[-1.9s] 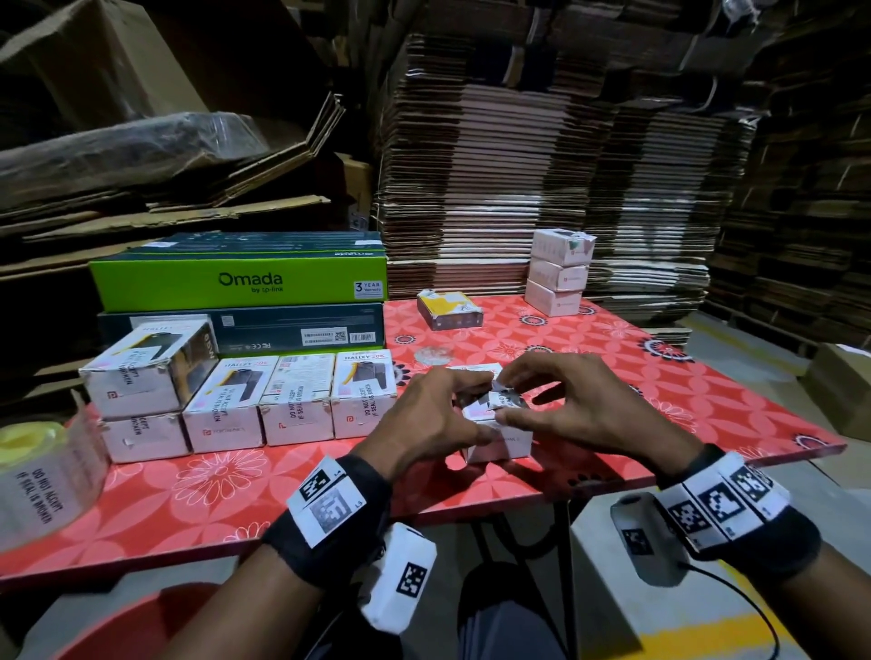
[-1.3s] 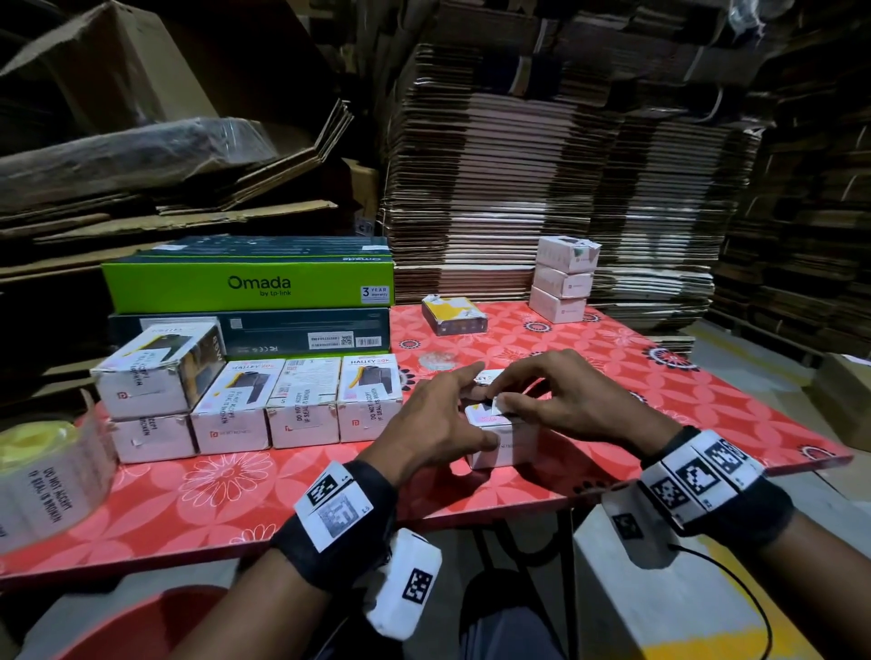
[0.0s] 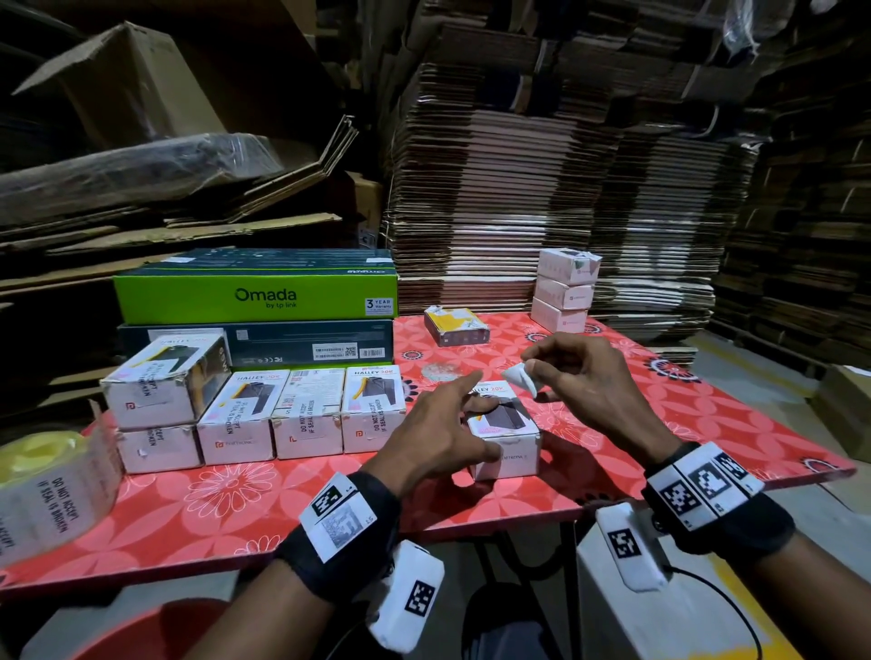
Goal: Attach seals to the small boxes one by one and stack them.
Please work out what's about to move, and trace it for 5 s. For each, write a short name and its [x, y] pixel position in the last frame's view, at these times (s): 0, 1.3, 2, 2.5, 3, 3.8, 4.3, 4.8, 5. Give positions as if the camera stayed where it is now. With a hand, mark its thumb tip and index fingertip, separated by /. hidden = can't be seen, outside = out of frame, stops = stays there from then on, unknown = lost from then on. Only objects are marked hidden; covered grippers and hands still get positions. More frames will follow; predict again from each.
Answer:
printed seal sticker: [520, 377] [485, 383] [492, 385] [489, 380] [492, 381] [502, 376] [522, 370] [504, 408] [504, 408]
left hand: [497, 452]/[479, 364] [491, 381]/[495, 382] [491, 388]/[498, 381] [484, 395]/[491, 384] [481, 397]/[493, 381] [483, 387]/[491, 381] [483, 419]/[489, 381] [502, 445]/[493, 386] [503, 445]/[497, 394]
right hand: [530, 366]/[525, 363] [494, 372]/[489, 358] [507, 376]/[496, 353] [502, 377]/[498, 345] [509, 373]/[508, 329] [511, 378]/[509, 345] [527, 390]/[527, 375] [530, 423]/[516, 413] [526, 422]/[512, 414]

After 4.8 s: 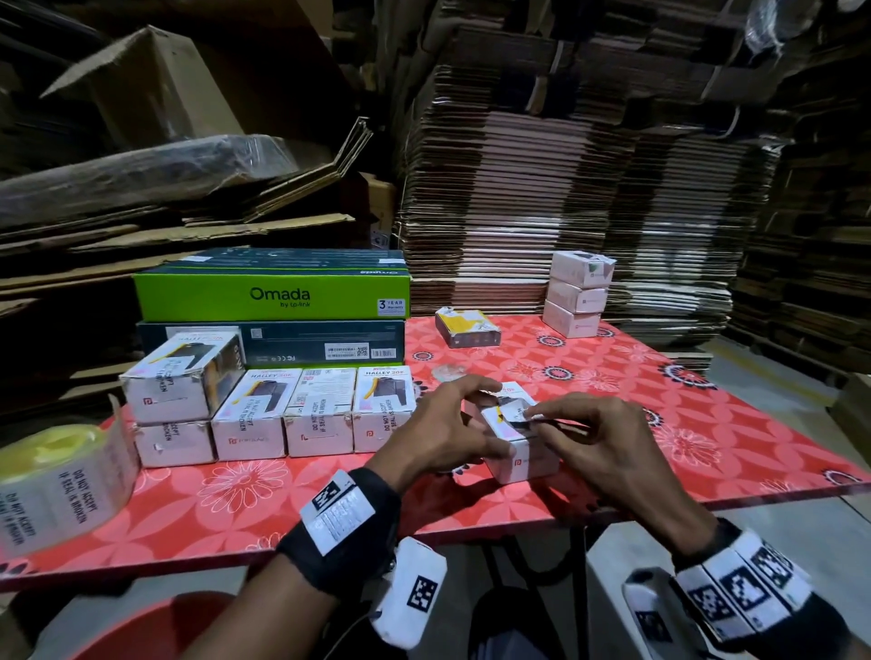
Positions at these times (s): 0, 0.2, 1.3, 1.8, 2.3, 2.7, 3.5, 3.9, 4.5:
printed seal sticker: [516, 411] [516, 411] [515, 434] [514, 436] [516, 436] [516, 436] [517, 433] [513, 431] [509, 431]
left hand: [513, 449]/[504, 389] [514, 449]/[508, 397] [520, 450]/[527, 413] [517, 452]/[530, 413] [516, 452]/[529, 412] [510, 458]/[526, 411] [508, 456]/[524, 409] [508, 460]/[521, 412] [504, 468]/[512, 421]
right hand: [541, 427]/[528, 417] [538, 426]/[524, 417] [546, 457]/[527, 447] [548, 456]/[525, 450] [542, 468]/[526, 459] [545, 460]/[515, 473] [546, 441]/[532, 428] [521, 443]/[537, 430] [511, 454]/[532, 430]

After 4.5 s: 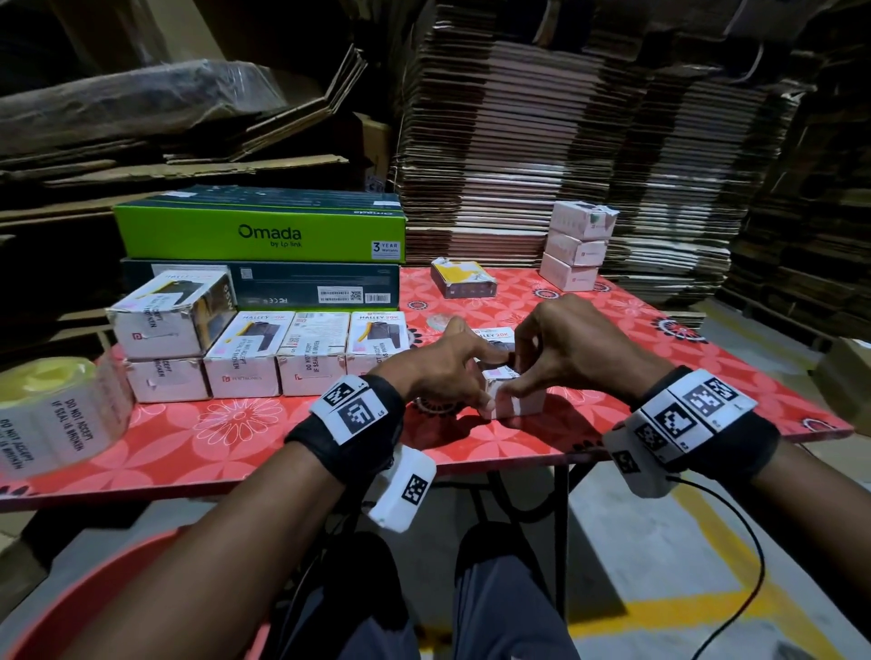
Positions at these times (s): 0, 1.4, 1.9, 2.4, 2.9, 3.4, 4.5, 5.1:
left hand: [496, 409]/[505, 365] [490, 411]/[511, 355] [504, 397]/[519, 347] [501, 390]/[493, 351] [503, 393]/[488, 315] [502, 397]/[490, 325] stops
right hand: [503, 395]/[525, 373] [522, 396]/[527, 374] [532, 392]/[524, 374] [520, 365]/[511, 372] [510, 351]/[502, 357] [521, 351]/[506, 356] [510, 349]/[505, 353] [538, 390]/[512, 358]

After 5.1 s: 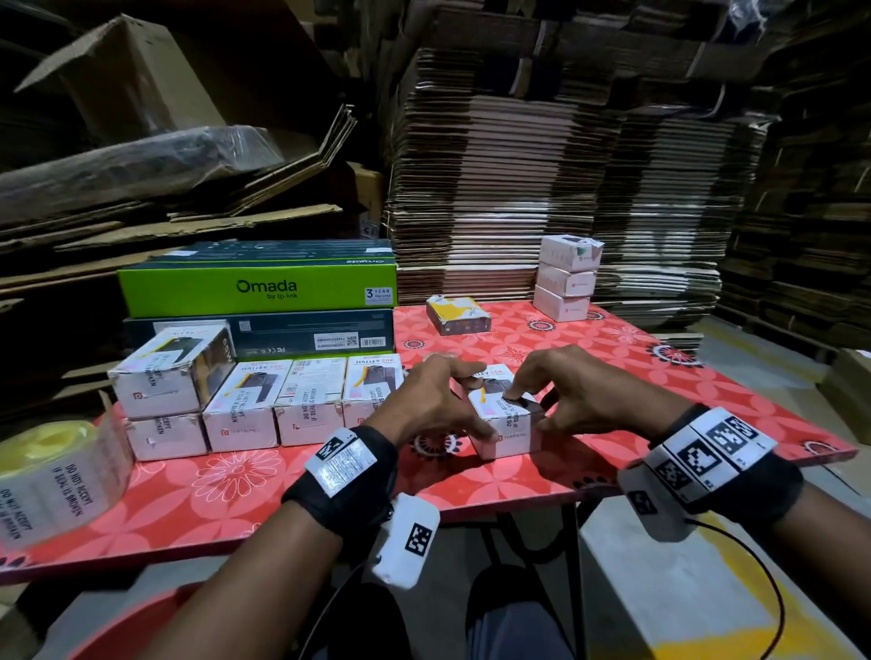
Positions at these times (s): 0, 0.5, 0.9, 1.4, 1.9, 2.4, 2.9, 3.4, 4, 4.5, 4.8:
small white product box: [502, 414] [505, 415] [505, 415] [504, 414] [503, 416] [503, 414] [490, 386] [399, 347] [283, 359] [263, 366] [253, 367]
printed seal sticker: [502, 407] [504, 410] [506, 409] [504, 408] [501, 407] [504, 408] [492, 381] [396, 340] [273, 355] [249, 363] [236, 363]
left hand: [497, 437]/[481, 365] [503, 433]/[481, 386] [504, 430]/[484, 391] [497, 400]/[480, 375] [479, 385]/[483, 378] [497, 391]/[470, 377] [489, 408]/[466, 364] [395, 365]/[371, 319] [258, 372]/[263, 335] [229, 375]/[232, 318] [211, 379]/[216, 338]
right hand: [534, 427]/[506, 396] [521, 437]/[507, 398] [540, 423]/[509, 399] [523, 409]/[518, 400] [504, 380]/[502, 381] [513, 413]/[500, 368] [500, 403]/[491, 353] [405, 358]/[415, 327] [277, 363]/[298, 330] [249, 369]/[283, 333] [238, 369]/[275, 335]

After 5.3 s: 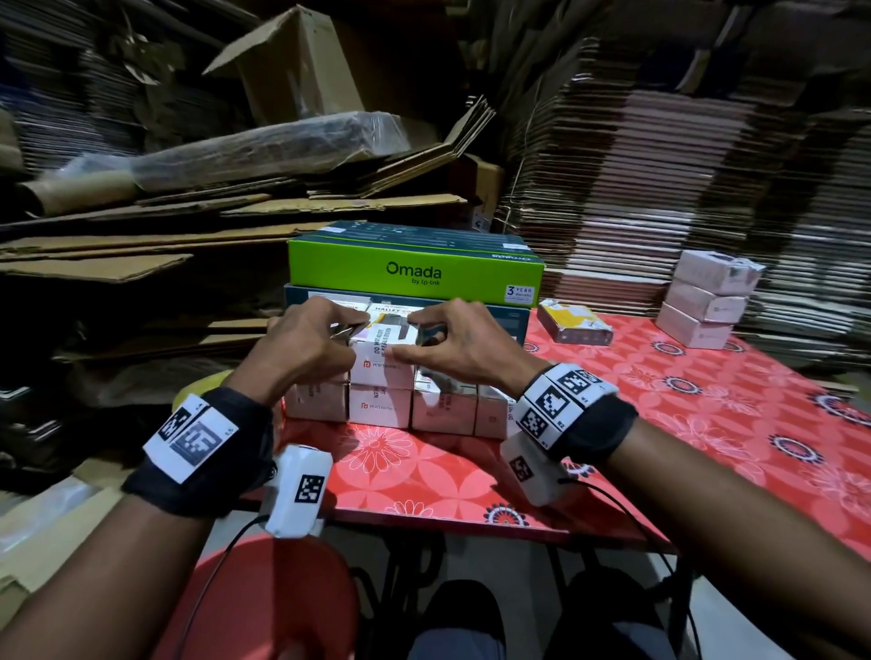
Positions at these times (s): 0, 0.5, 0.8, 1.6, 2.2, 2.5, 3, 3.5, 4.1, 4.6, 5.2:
small white box with green mark: [719, 272] [719, 272] [719, 272] [719, 272] [719, 272] [719, 272] [726, 271] [716, 269] [736, 253] [738, 268] [712, 339]
printed seal sticker: hidden hidden hidden hidden [755, 262] [755, 262] [755, 262] [732, 260] [758, 246] [768, 257] [748, 330]
left hand: [344, 348]/[366, 312] [346, 346]/[368, 316] [349, 347]/[369, 316] [518, 328]/[528, 294] [676, 340]/[675, 314] [715, 319]/[709, 298] [723, 305]/[721, 254] [721, 296]/[715, 263] [746, 275]/[733, 242] [719, 284]/[717, 253] [694, 360]/[696, 320]
right hand: [388, 351]/[415, 321] [391, 352]/[415, 318] [392, 353]/[415, 325] [546, 349]/[543, 321] [697, 351]/[701, 330] [739, 316]/[748, 299] [745, 286]/[756, 257] [717, 291]/[728, 259] [730, 281]/[746, 242] [729, 299]/[744, 253] [706, 380]/[716, 323]

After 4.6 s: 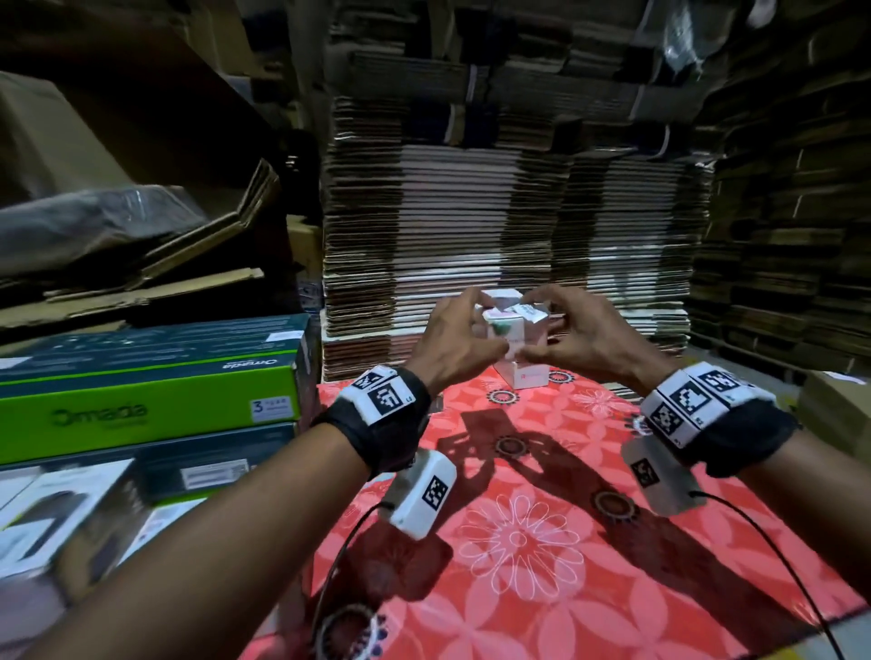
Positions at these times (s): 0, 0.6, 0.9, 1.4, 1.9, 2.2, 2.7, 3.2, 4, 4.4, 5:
small white box with green mark: [513, 324] [474, 437] [455, 508] [421, 626] [412, 641] [412, 647] [411, 658] [413, 656] outside stops
printed seal sticker: [528, 313] [492, 432] [476, 510] [442, 632] [410, 649] [412, 655] [422, 643] [433, 612] [430, 593] [396, 654] outside
left hand: [500, 344]/[492, 310] [465, 463]/[457, 413] [445, 542]/[438, 480] outside/[409, 572] [417, 636]/[425, 546] [422, 643]/[420, 558] [424, 653]/[430, 589] [417, 649]/[429, 571] [430, 612]/[421, 513] [423, 586]/[428, 556] [411, 601]/[400, 580]
right hand: [516, 357]/[521, 303] [487, 483]/[485, 406] [477, 557]/[471, 471] [456, 659]/[445, 564] [445, 601]/[422, 588] [444, 598]/[436, 600] [444, 584]/[444, 604] [454, 554]/[445, 573] [449, 540]/[434, 560] [427, 554]/[413, 586] [426, 586]/[405, 595]

